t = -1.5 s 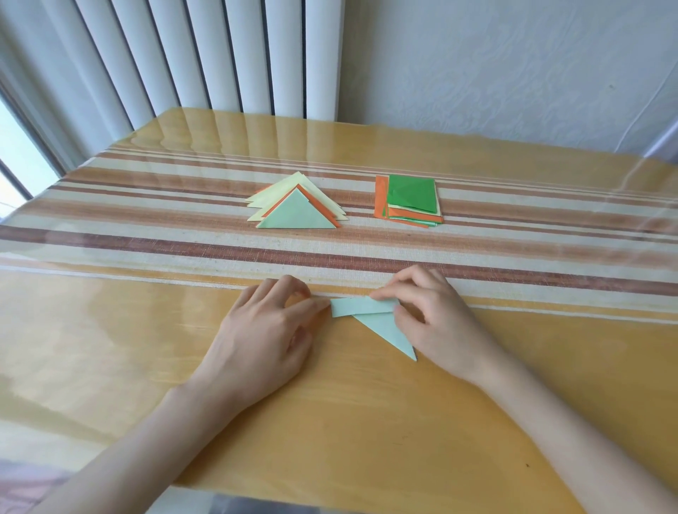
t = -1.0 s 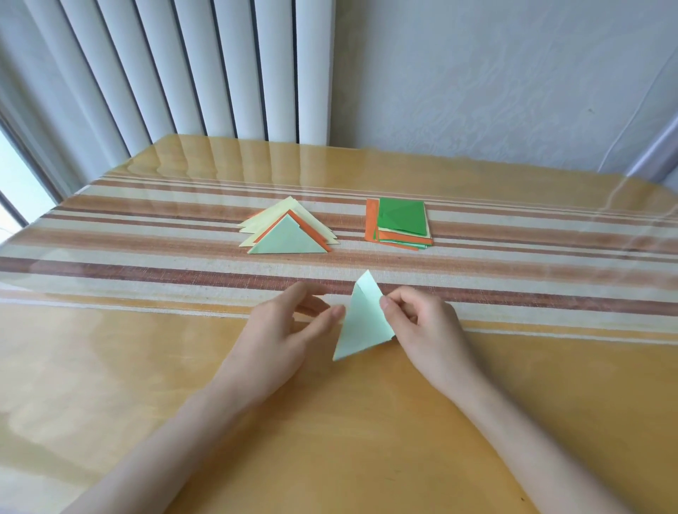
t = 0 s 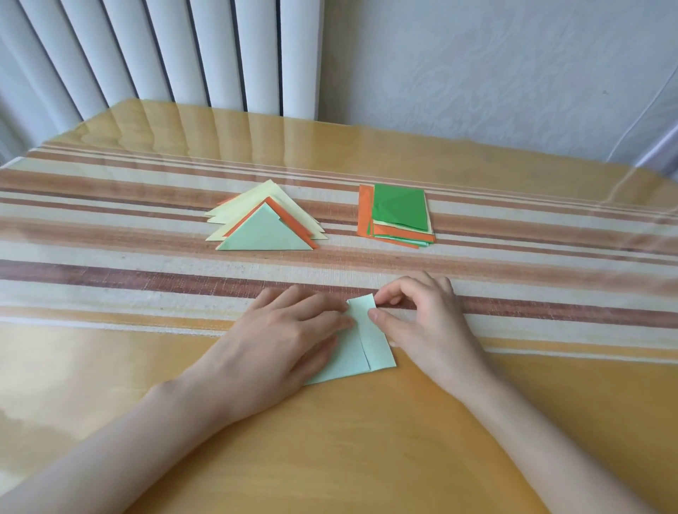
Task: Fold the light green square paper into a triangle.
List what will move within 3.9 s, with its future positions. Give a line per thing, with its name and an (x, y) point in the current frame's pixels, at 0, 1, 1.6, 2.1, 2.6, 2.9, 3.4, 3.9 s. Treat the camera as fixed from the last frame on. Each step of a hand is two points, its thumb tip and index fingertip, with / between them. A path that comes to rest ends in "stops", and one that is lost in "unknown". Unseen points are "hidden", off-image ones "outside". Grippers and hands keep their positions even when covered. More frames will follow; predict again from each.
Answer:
right hand: (368, 310)/(371, 302) (376, 309)/(369, 308) (378, 308)/(367, 307) (368, 303)/(367, 301) (365, 307)/(362, 307) (366, 308)/(361, 309) (367, 310)/(359, 306) (380, 310)/(381, 317)

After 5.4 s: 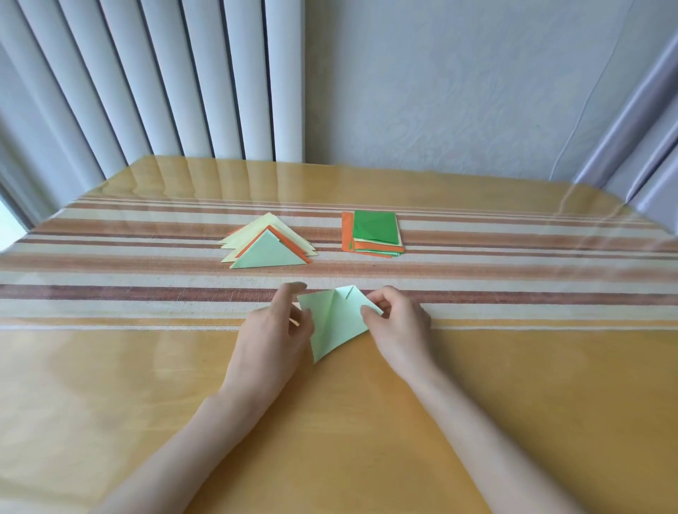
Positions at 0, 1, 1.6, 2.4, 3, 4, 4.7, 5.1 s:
light green paper: (335, 317) (345, 338) (339, 340) (359, 323) (355, 320) (361, 329) (340, 299) (285, 265)
left hand: (306, 311)/(306, 287) (331, 325)/(332, 296) (314, 327)/(324, 317) (326, 312)/(320, 318) (333, 307)/(319, 305) (351, 324)/(339, 310) (330, 297)/(318, 311) (263, 269)/(259, 273)
right hand: (362, 306)/(359, 305) (363, 314)/(349, 312) (376, 328)/(341, 303) (383, 300)/(363, 313) (361, 316)/(378, 319) (357, 310)/(364, 310) (358, 308)/(357, 305) (314, 274)/(314, 270)

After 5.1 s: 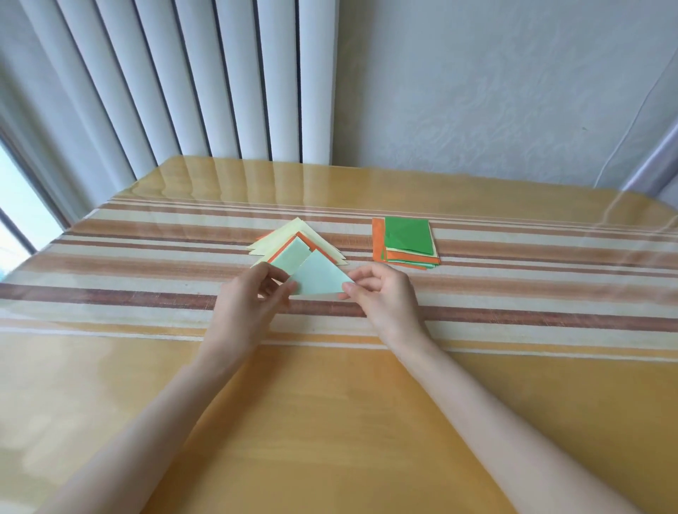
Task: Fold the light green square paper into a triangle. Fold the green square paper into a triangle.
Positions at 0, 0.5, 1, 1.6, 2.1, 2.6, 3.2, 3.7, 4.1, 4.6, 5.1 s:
light green paper: (318, 278) (295, 263) (294, 262) (347, 259) (337, 266) (303, 264) (293, 270) stops
green square paper: (408, 235) (408, 235) (408, 235) (408, 235) (404, 235) (408, 234) (402, 309) (390, 352) (381, 365) (391, 336) (389, 360)
left hand: (293, 280)/(289, 284) (276, 271)/(266, 257) (264, 281)/(284, 275) (336, 283)/(347, 260) (343, 298)/(335, 284) (309, 280)/(304, 278) (390, 348)/(375, 296) (362, 336)/(363, 334) (316, 349)/(359, 335) (360, 349)/(360, 346) (373, 381)/(367, 366)
right hand: (345, 286)/(346, 283) (323, 279)/(308, 255) (324, 274)/(295, 253) (433, 267)/(416, 253) (405, 251)/(400, 236) (430, 239)/(426, 243) (418, 322)/(414, 317) (419, 330)/(425, 303) (427, 353)/(398, 341) (419, 332)/(401, 320) (417, 393)/(404, 378)

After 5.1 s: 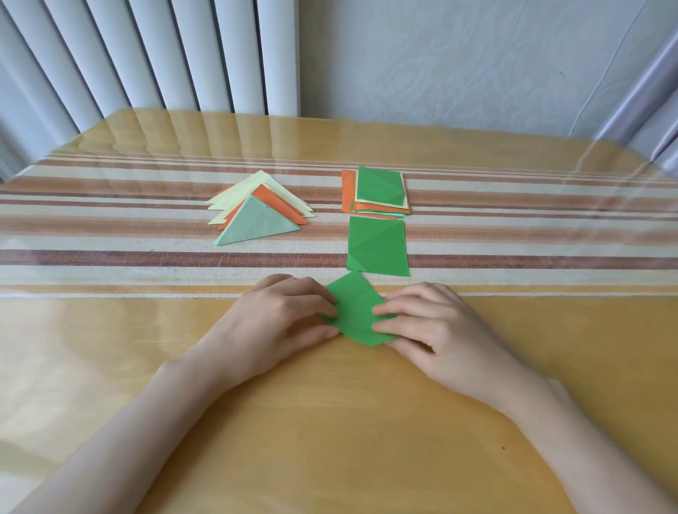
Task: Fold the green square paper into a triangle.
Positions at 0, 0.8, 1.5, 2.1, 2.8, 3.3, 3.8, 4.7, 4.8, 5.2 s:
green square paper: (357, 308) (359, 301) (363, 306) (357, 303) (356, 303) (370, 313) (371, 318) (364, 314) (363, 315) (358, 305)
left hand: (339, 328)/(335, 316) (331, 311)/(350, 310) (320, 342)/(342, 322) (325, 341)/(333, 320) (344, 309)/(332, 288) (332, 324)/(349, 308) (316, 324)/(342, 327) (287, 301)/(317, 296) (291, 303)/(318, 298) (349, 291)/(331, 266)
right hand: (384, 337)/(372, 325) (380, 310)/(402, 312) (469, 334)/(422, 330) (420, 331)/(378, 318) (363, 295)/(361, 259) (379, 300)/(354, 286) (412, 302)/(357, 296) (361, 323)/(350, 300) (356, 327)/(346, 296) (355, 290)/(351, 289)

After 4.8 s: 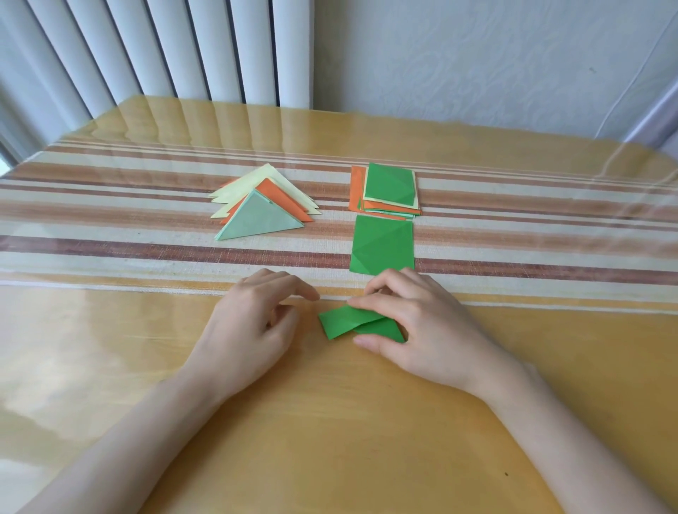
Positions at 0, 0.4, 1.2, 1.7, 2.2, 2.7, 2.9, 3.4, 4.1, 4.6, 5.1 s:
green square paper: (362, 321) (357, 312) (359, 325) (358, 333) (358, 334) (359, 334) (361, 337) (364, 336) (357, 333) (350, 312) (372, 326)
left hand: (286, 306)/(317, 301) (348, 297)/(331, 268) (341, 319)/(345, 306) (336, 322)/(351, 315) (336, 322)/(351, 314) (334, 323)/(357, 294) (336, 325)/(355, 299) (337, 330)/(355, 301) (382, 359)/(352, 304) (306, 294)/(327, 253) (303, 320)/(345, 314)
right hand: (354, 333)/(347, 299) (356, 294)/(352, 293) (378, 296)/(381, 302) (379, 313)/(368, 303) (371, 317)/(364, 310) (388, 316)/(369, 310) (381, 323)/(365, 317) (391, 331)/(379, 320) (365, 322)/(374, 318) (382, 276)/(362, 265) (368, 271)/(346, 264)

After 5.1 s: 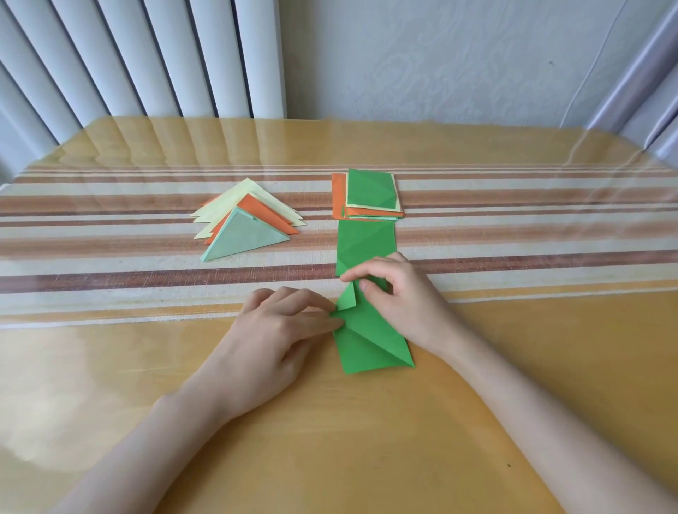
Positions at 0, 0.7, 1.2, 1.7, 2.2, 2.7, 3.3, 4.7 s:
green square paper: (368, 334) (367, 340) (366, 340) (373, 336) (370, 324) (375, 325) (383, 331) (249, 230)
left hand: (298, 336)/(340, 324) (303, 349)/(334, 335) (297, 345)/(334, 320) (303, 342)/(338, 317) (344, 314)/(341, 314) (355, 316)/(332, 309) (367, 320)/(356, 331) (228, 230)/(216, 224)
right hand: (359, 280)/(336, 274) (357, 308)/(350, 297) (408, 334)/(360, 321) (436, 325)/(390, 297) (369, 320)/(377, 326) (383, 314)/(402, 313) (371, 302)/(378, 304) (272, 227)/(264, 211)

